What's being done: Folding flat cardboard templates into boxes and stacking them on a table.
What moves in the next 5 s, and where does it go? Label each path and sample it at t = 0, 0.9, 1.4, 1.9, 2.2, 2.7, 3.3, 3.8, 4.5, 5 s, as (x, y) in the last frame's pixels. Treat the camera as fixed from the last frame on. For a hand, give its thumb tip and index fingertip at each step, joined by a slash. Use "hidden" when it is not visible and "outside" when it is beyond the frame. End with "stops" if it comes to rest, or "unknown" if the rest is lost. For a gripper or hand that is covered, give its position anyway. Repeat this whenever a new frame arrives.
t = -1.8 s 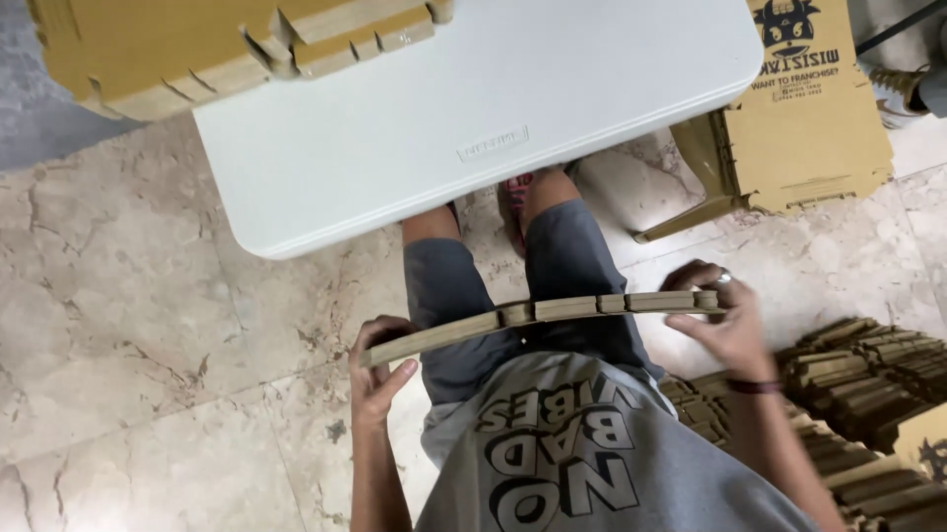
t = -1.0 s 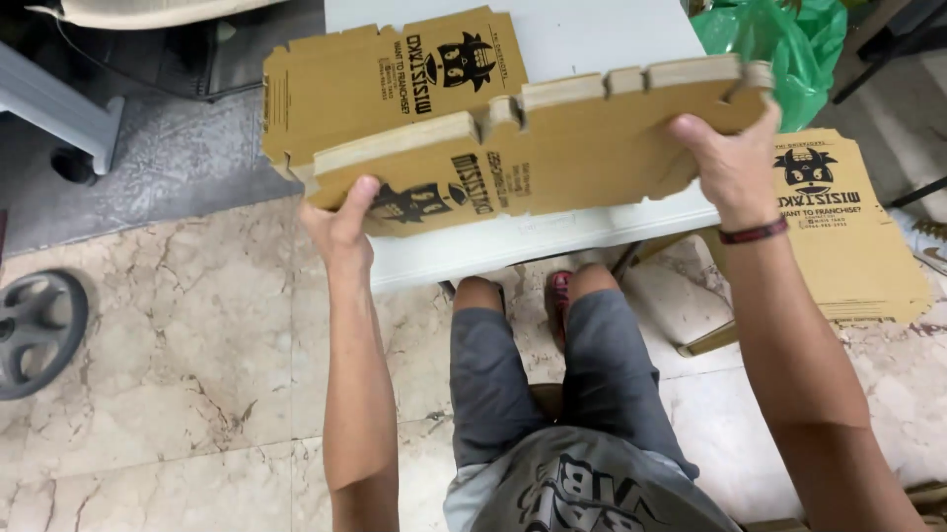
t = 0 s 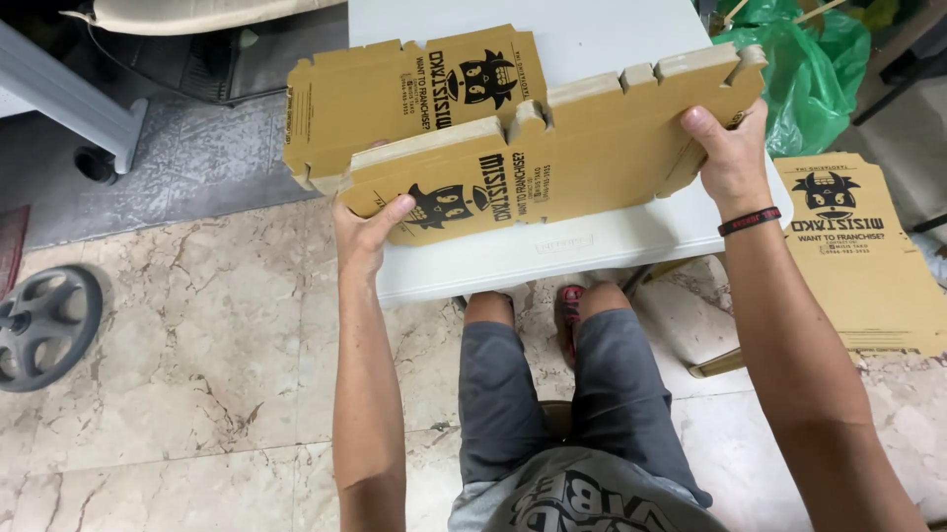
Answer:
thick stack of printed cardboard box templates: (550, 155) (582, 136) (582, 376) (544, 394) (550, 395) (554, 408) (563, 440) (558, 424) (569, 418) (574, 421)
left hand: (410, 199)/(380, 153) (489, 252)/(466, 224) (493, 388)/(491, 425) (449, 393)/(463, 381) (458, 369)/(478, 382) (449, 411)/(462, 403) (475, 338)/(498, 378) (480, 323)/(496, 361) (453, 328)/(453, 379) (460, 335)/(479, 372)
right hand: (693, 111)/(705, 77) (680, 147)/(711, 141) (660, 353)/(692, 368) (563, 304)/(574, 295) (551, 313)/(586, 322) (551, 340)/(591, 330) (509, 400)/(542, 376) (500, 378)/(537, 365) (646, 445)/(667, 440) (649, 429)/(639, 430)

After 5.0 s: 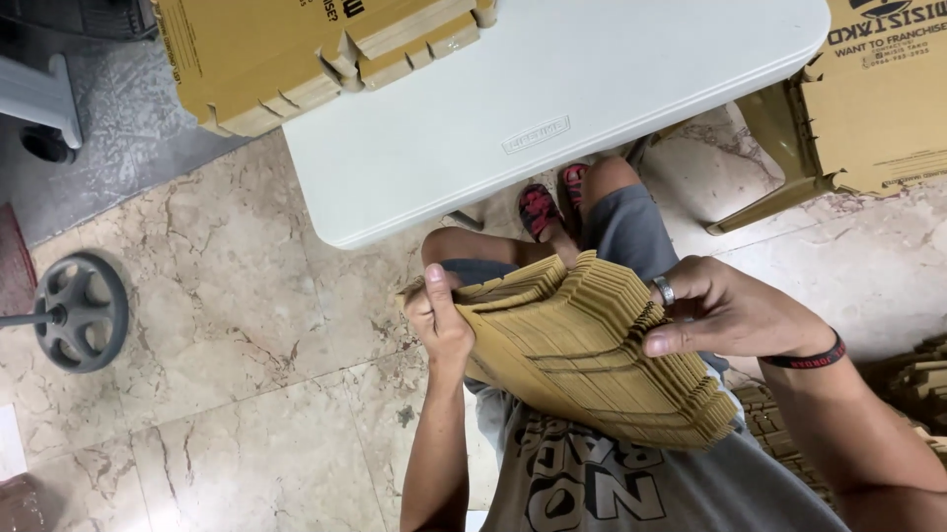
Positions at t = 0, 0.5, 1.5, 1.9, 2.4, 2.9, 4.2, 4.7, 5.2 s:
thick stack of printed cardboard box templates: (570, 347) (576, 346) (559, 338) (557, 342) (560, 343) (556, 343) (552, 342) (542, 335) (539, 339)
left hand: (434, 273)/(466, 304) (432, 269)/(450, 315) (438, 270)/(455, 318) (436, 274)/(468, 308) (450, 269)/(477, 305) (440, 271)/(471, 306) (443, 271)/(473, 304) (449, 269)/(464, 315) (447, 271)/(461, 320)
right hand: (649, 353)/(640, 351) (648, 346)/(637, 338) (631, 368)/(608, 314) (640, 350)/(609, 293) (645, 346)/(601, 295) (632, 342)/(599, 282) (621, 336)/(583, 273) (602, 301)/(567, 258) (595, 344)/(568, 261)

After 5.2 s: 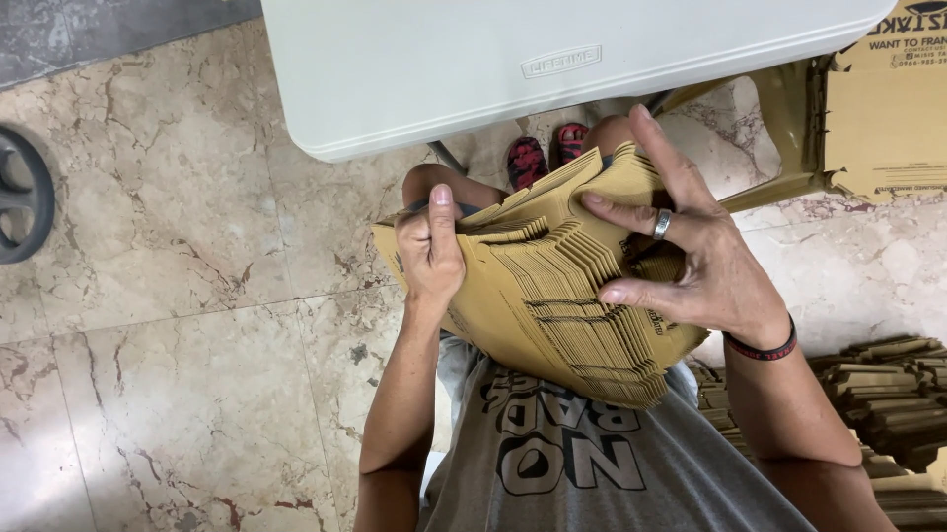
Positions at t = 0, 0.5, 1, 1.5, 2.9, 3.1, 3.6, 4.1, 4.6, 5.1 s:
left hand: (444, 195)/(449, 253) (446, 196)/(453, 252) (447, 197)/(452, 254) (451, 197)/(454, 253) (456, 199)/(457, 253) (458, 197)/(457, 253) stops
right hand: (600, 295)/(588, 200) (614, 240)/(573, 215) (587, 304)/(572, 214) (594, 246)/(567, 204) (574, 243)/(545, 224) (576, 301)/(549, 224) (566, 308)/(557, 228) (578, 258)/(540, 230) (557, 312)/(550, 233) (559, 258)/(537, 230)

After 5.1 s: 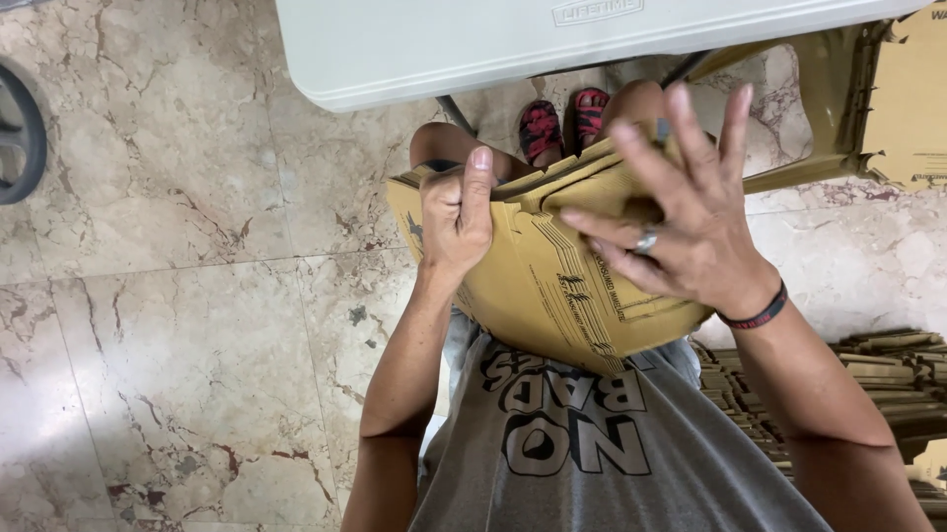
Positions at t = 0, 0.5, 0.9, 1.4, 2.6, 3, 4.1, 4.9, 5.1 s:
thick stack of printed cardboard box templates: (542, 254) (536, 254) (540, 254) (565, 250) (570, 228) (557, 225) (581, 185) outside outside
left hand: (485, 161)/(473, 224) (487, 159)/(477, 222) (490, 159)/(475, 223) (618, 115)/(587, 153) (542, 157)/(549, 113) (431, 192)/(372, 181) (362, 225)/(325, 186) outside outside
right hand: (583, 231)/(562, 199) (561, 290)/(557, 209) (574, 270)/(568, 213) (639, 207)/(656, 192) outside outside (766, 189)/(783, 193) outside outside

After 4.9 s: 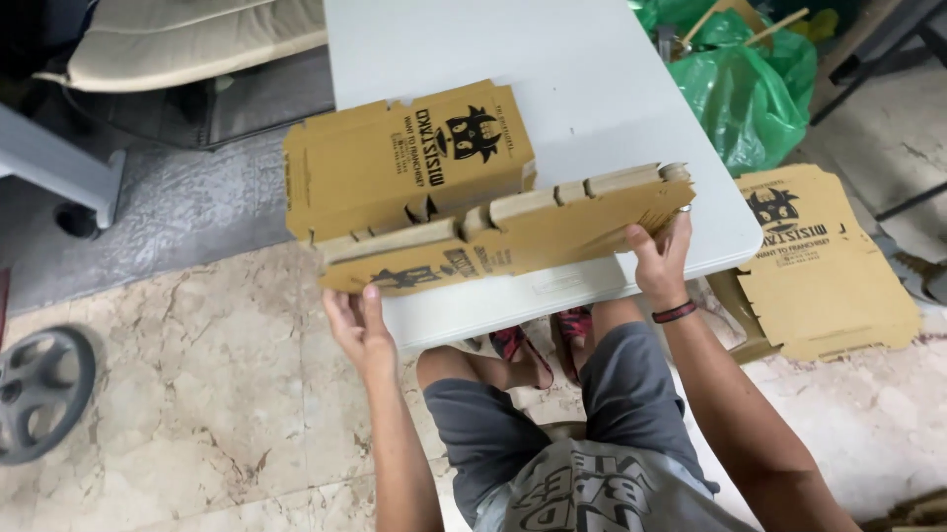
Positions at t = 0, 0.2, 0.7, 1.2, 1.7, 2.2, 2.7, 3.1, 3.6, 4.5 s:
thick stack of printed cardboard box templates: (506, 233) (516, 227) (509, 232) (510, 222) (516, 214) (434, 135) (400, 128) (411, 144) stops
left hand: (375, 284)/(328, 265) (380, 295)/(331, 265) (383, 300)/(335, 278) (387, 297)/(343, 274) (379, 302)/(348, 275) (288, 190)/(292, 157) (281, 155)/(275, 136) (293, 179)/(287, 160) (307, 167)/(279, 177) (341, 241)/(281, 184)
right hand: (632, 221)/(651, 182) (644, 211)/(662, 170) (646, 218)/(662, 180) (656, 205)/(666, 170) (668, 197)/(662, 181) (584, 95)/(586, 93) (519, 93)/(521, 94) (516, 99)/(524, 117) (494, 105)/(529, 120) (481, 70)/(506, 66)

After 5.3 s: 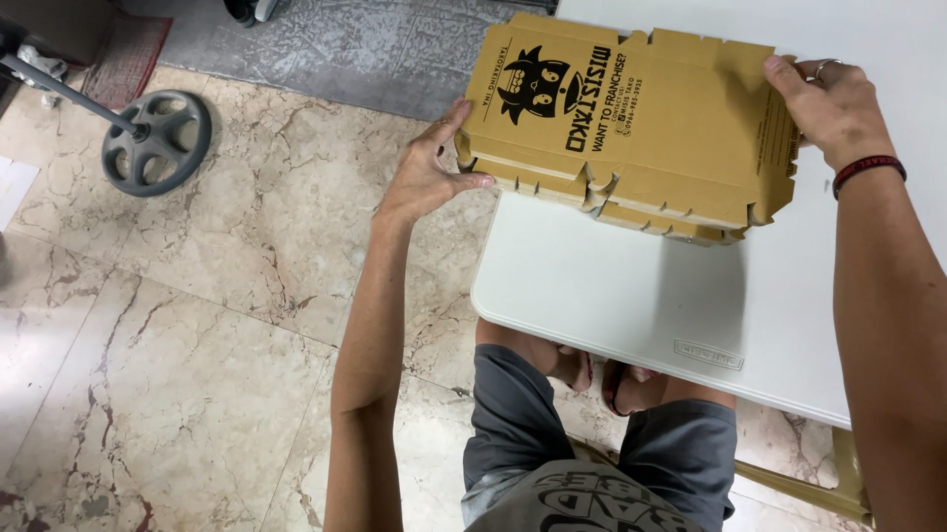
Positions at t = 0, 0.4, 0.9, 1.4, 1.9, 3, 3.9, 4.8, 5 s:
thick stack of printed cardboard box templates: (629, 118) (626, 116) (616, 115) (603, 109) (599, 108) (602, 101) (523, 100) stops
left hand: (492, 186)/(469, 100) (492, 180)/(468, 100) (488, 173)/(470, 99) (488, 158)/(477, 95) (493, 168)/(475, 105) (485, 169)/(470, 106) (529, 410)/(535, 394) outside/(889, 473) outside/(903, 477)
right hand: (768, 62)/(785, 84) (764, 64)/(786, 80) (768, 61)/(788, 75) (791, 186)/(803, 219) (751, 229)/(762, 223) (742, 230)/(772, 252) outside outside outside

